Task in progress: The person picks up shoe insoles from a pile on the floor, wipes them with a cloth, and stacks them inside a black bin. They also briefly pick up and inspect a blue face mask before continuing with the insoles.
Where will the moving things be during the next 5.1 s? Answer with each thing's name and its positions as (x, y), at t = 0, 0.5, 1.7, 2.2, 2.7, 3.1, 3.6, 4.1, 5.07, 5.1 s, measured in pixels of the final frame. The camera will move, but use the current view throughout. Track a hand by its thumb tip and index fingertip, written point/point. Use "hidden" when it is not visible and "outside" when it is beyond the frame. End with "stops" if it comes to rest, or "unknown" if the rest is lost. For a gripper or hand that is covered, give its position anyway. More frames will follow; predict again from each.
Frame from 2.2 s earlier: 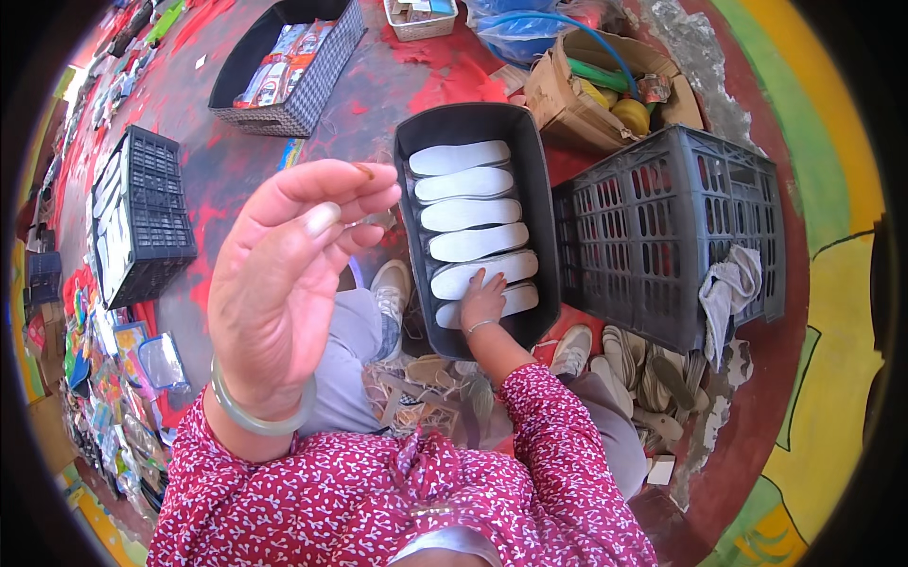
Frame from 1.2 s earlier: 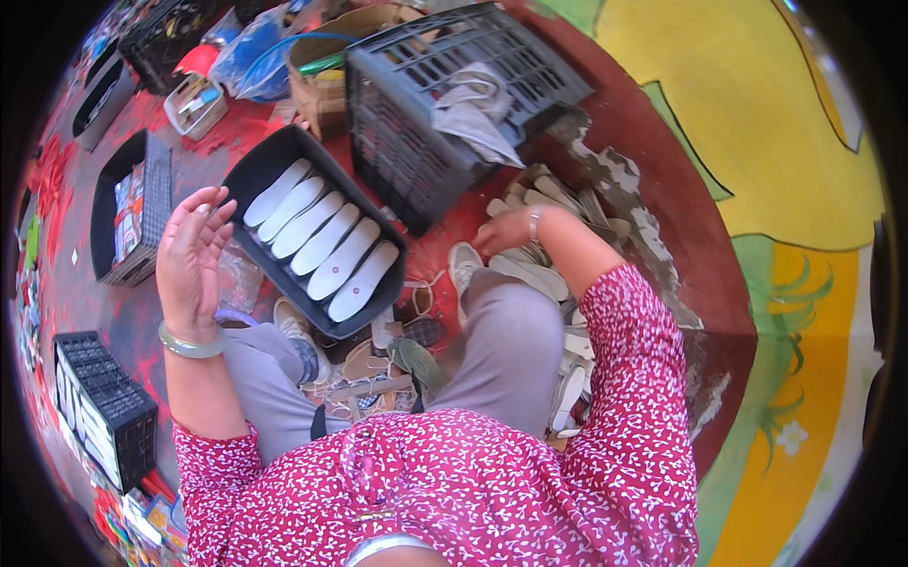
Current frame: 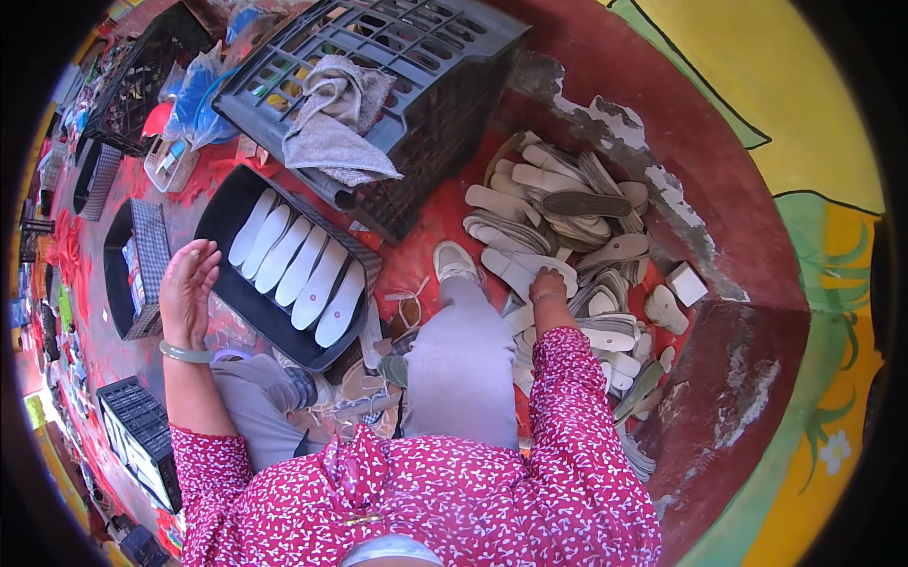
stack of white insoles: hidden hidden hidden hidden (598, 302) (264, 254) (242, 333) (271, 342) stops
white insole: (528, 269) (521, 278) (514, 274) (507, 299) (507, 299) hidden hidden hidden hidden hidden
left hand: (189, 251)/(201, 242) (192, 254)/(203, 244) (187, 267)/(197, 257) (187, 268)/(199, 257) (190, 267)/(201, 256) (137, 339)/(185, 249) (238, 328)/(251, 279) (238, 331)/(284, 284) (254, 328)/(291, 291) (259, 334)/(293, 293)
right hand: (535, 284)/(542, 274) (531, 291)/(531, 272) (548, 262)/(543, 246) (521, 332)/(530, 329) (616, 300)/(621, 302) (322, 285)/(302, 264) (224, 274)/(270, 195) (243, 245)/(256, 205) (246, 278)/(278, 231) (246, 280)/(279, 231)

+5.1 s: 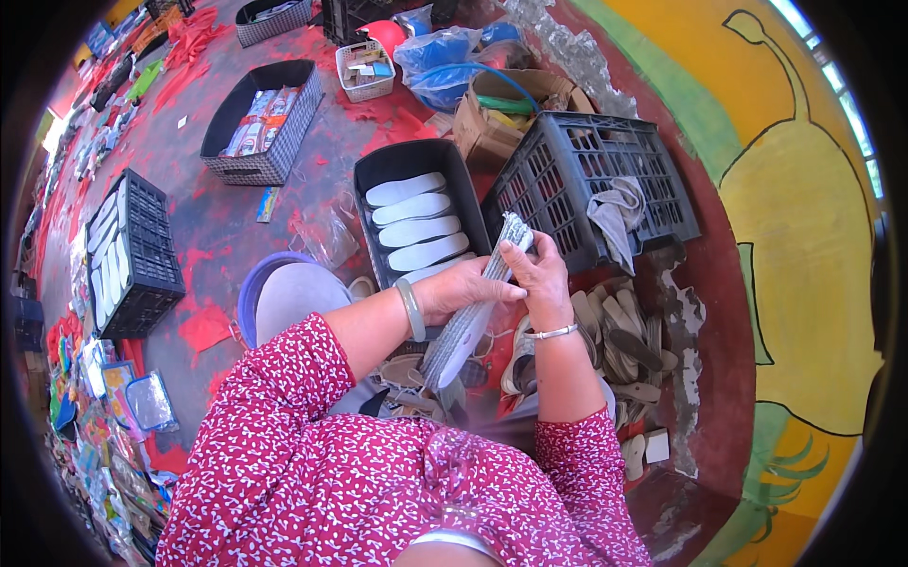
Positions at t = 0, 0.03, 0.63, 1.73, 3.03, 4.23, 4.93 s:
stack of white insoles: (477, 302) (477, 302) (473, 308) (479, 218) (459, 227) (467, 218) (462, 249)
left hand: (518, 285)/(524, 279) (519, 291)/(525, 282) (515, 304)/(523, 285) (397, 150)/(449, 143) (399, 159)/(405, 151) (472, 202)/(488, 200) (428, 160)/(439, 160)
right hand: (503, 244)/(522, 232) (502, 245)/(522, 233) (525, 252)/(526, 232) (551, 245)/(539, 245) (538, 242)/(520, 247) (464, 283)/(502, 221) (472, 290)/(462, 258)

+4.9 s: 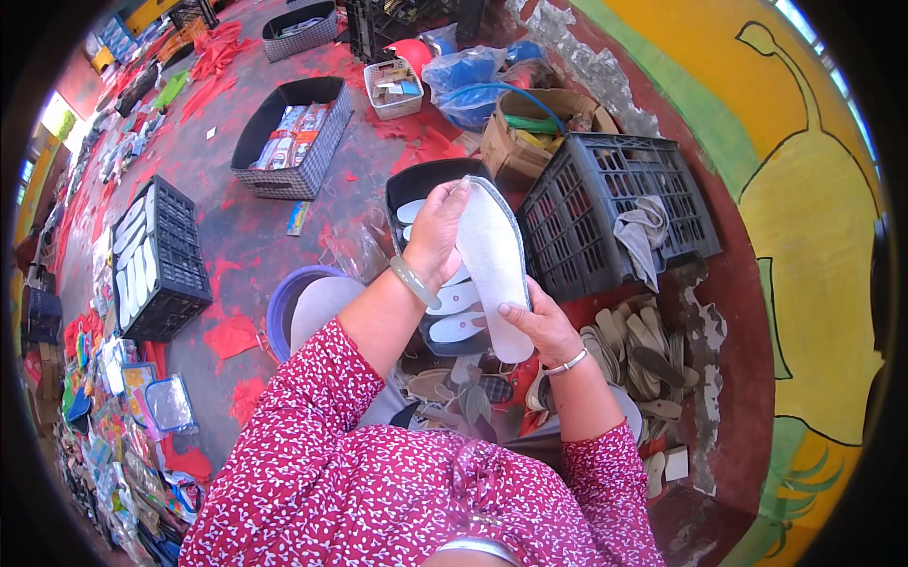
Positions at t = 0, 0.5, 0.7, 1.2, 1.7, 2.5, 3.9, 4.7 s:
stack of white insoles: (495, 266) (507, 272) (506, 273) (544, 247) (508, 224) (470, 237) (476, 237) (504, 218)
left hand: (463, 181)/(473, 180) (484, 188)/(488, 176) (485, 193)/(486, 177) (450, 174)/(464, 167) (415, 180)/(459, 177) (428, 190)/(469, 190) (489, 229)/(482, 205) (500, 203)/(493, 174)
right hand: (505, 306)/(495, 275) (534, 289)/(505, 288) (531, 286)/(504, 287) (531, 305)/(535, 263) (558, 276)/(576, 229) (495, 299)/(494, 260) (482, 307)/(496, 263) (512, 269)/(533, 230)

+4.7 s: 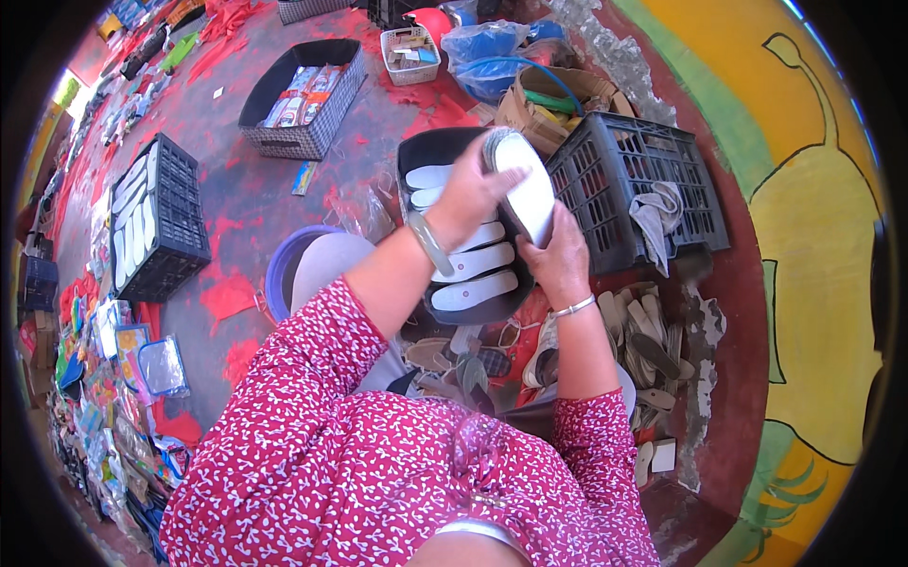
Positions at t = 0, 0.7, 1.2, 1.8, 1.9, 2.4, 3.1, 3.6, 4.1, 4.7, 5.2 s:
stack of white insoles: (522, 186) (480, 132) (446, 167) (456, 143) (462, 130) (444, 123) (448, 177) stops
left hand: (522, 169)/(516, 140) (369, 108)/(365, 85) (369, 110)/(375, 85) (462, 160)/(452, 151) (472, 148)/(457, 144) (477, 151)/(449, 119) (490, 184)/(491, 152) (488, 187)/(490, 157) (485, 188)/(492, 163) (482, 220)/(472, 209) (398, 123)/(400, 143)
right hand: (525, 238)/(549, 201) (503, 173)/(520, 148) (477, 190)/(480, 175) (491, 209)/(465, 184) (491, 202)/(492, 153) (458, 179)/(475, 148) (438, 186)/(440, 175) (441, 186)/(436, 176) (449, 197)/(438, 185) (503, 278)/(497, 262) (577, 401)/(604, 373)

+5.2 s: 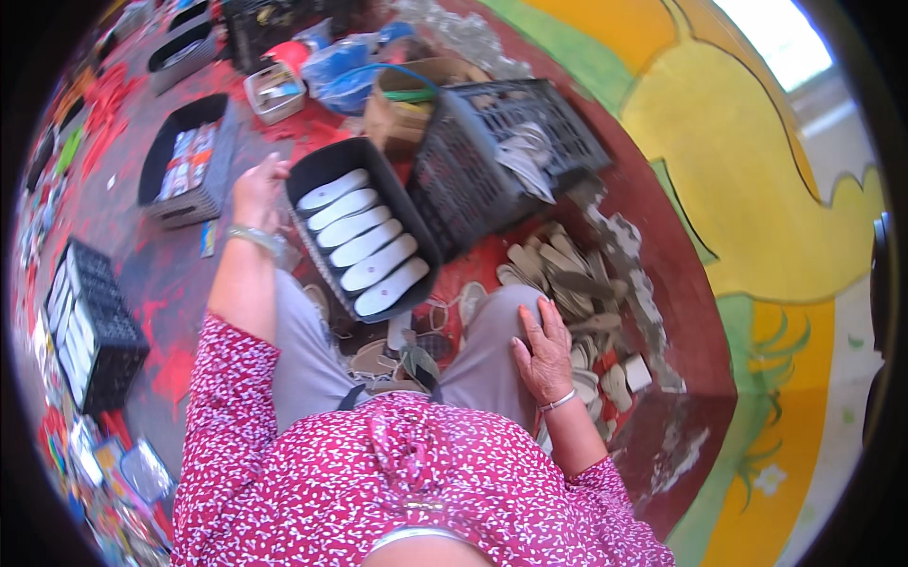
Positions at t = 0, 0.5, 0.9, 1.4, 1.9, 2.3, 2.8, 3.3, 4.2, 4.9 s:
left hand: (273, 153)/(280, 170) (286, 157)/(295, 161) (296, 156)/(303, 160) (284, 166)/(290, 167) (308, 164)/(317, 166) (342, 163)/(352, 168) (400, 195)/(402, 205) (411, 230)/(411, 233) (410, 238)/(406, 239) (410, 241)/(404, 240)
right hand: (516, 341)/(529, 307) (501, 430)/(487, 420) (487, 438)/(508, 405) (508, 458)/(527, 430) (519, 450)/(518, 440) (510, 447)/(508, 440) (491, 452)/(496, 448) (493, 464)/(495, 462) (497, 439)/(503, 416) (494, 435)/(493, 409)

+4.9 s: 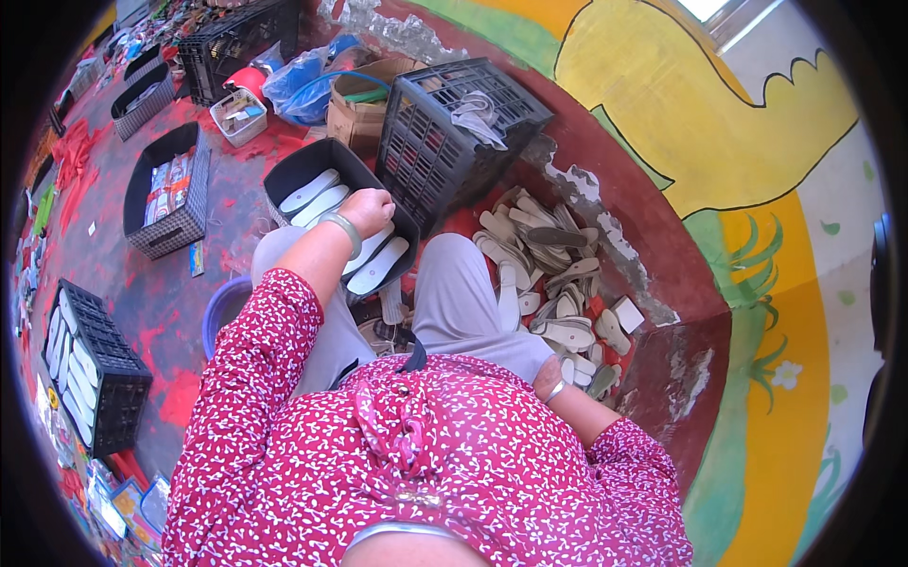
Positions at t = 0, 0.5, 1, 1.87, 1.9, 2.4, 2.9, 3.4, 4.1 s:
blue face mask: hidden hidden hidden (576, 325) (570, 317) (427, 244) (374, 251) (413, 225) (393, 274)
left hand: (392, 204)/(386, 206) (442, 241)/(436, 241) (485, 348)/(493, 341) (473, 322)/(478, 318) (476, 323)/(480, 319) (374, 234)/(390, 232) (343, 235)/(355, 237) (347, 227)/(337, 222) (388, 257)/(387, 257)
right hand: (504, 372)/(497, 346) (516, 398)/(508, 390) (531, 348)/(497, 341) (586, 332)/(580, 319) (587, 324)/(581, 311) (466, 236)/(451, 231) (390, 288)/(394, 214) (443, 230)/(430, 236) (413, 248)/(393, 233)

